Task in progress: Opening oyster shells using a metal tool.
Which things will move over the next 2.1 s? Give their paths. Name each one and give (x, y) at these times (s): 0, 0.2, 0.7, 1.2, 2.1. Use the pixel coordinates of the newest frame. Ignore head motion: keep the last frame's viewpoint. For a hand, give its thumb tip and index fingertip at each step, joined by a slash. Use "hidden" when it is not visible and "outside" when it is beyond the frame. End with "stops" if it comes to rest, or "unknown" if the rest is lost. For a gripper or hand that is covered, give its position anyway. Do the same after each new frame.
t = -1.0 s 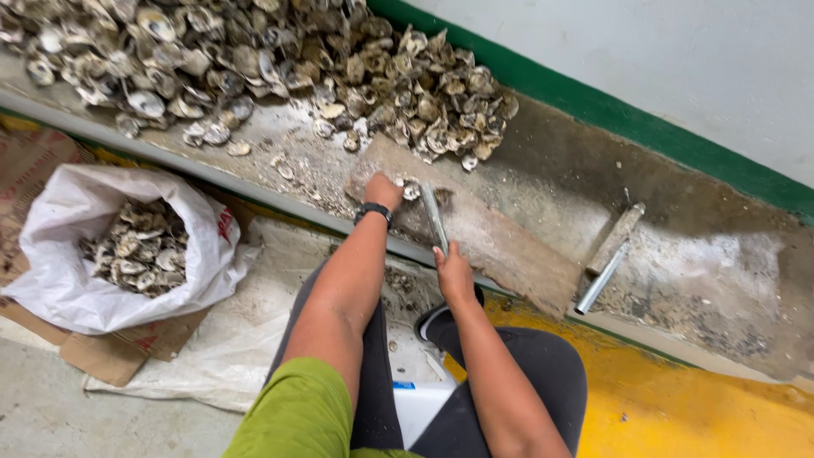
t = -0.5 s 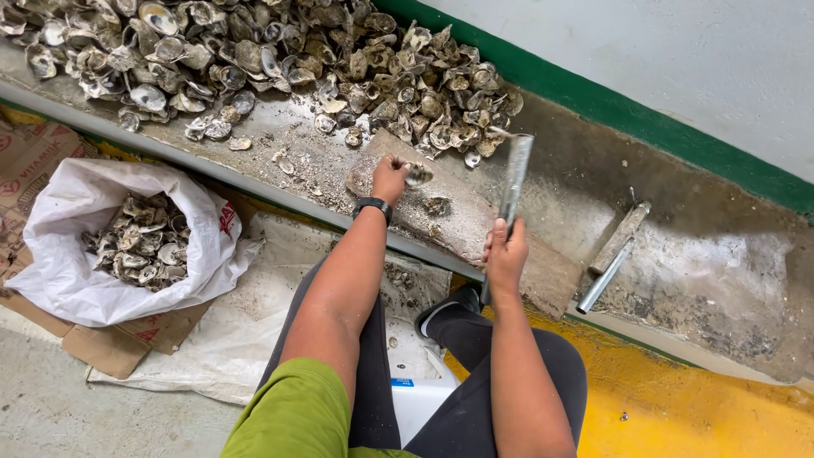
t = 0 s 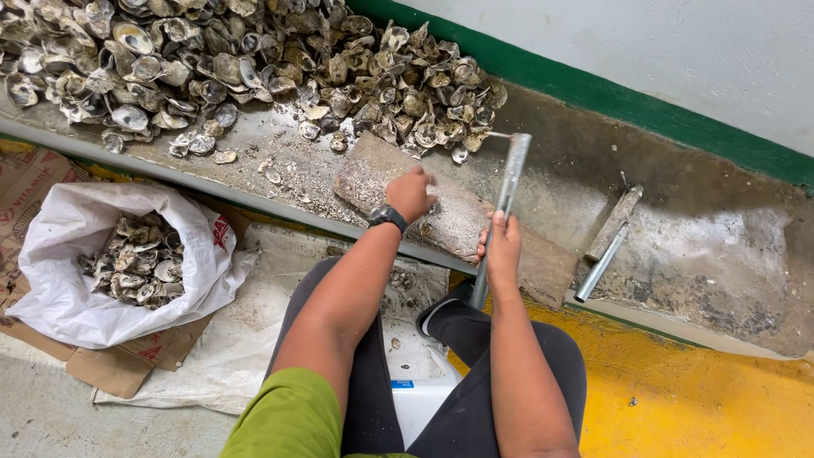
metal pipe tool with spike: (500, 219) (477, 225) (448, 216) (469, 209) (475, 234)
brown oyster shell: (432, 205) (417, 180) (405, 182) (407, 180) (391, 172)
left hand: (437, 194)/(431, 187) (412, 179)/(412, 184) (403, 181)/(402, 181) (403, 179)/(400, 181) (401, 174)/(392, 161)
right hand: (502, 212)/(490, 217) (474, 220)/(469, 229) (442, 235)/(454, 235) (454, 228)/(460, 233) (469, 224)/(473, 233)

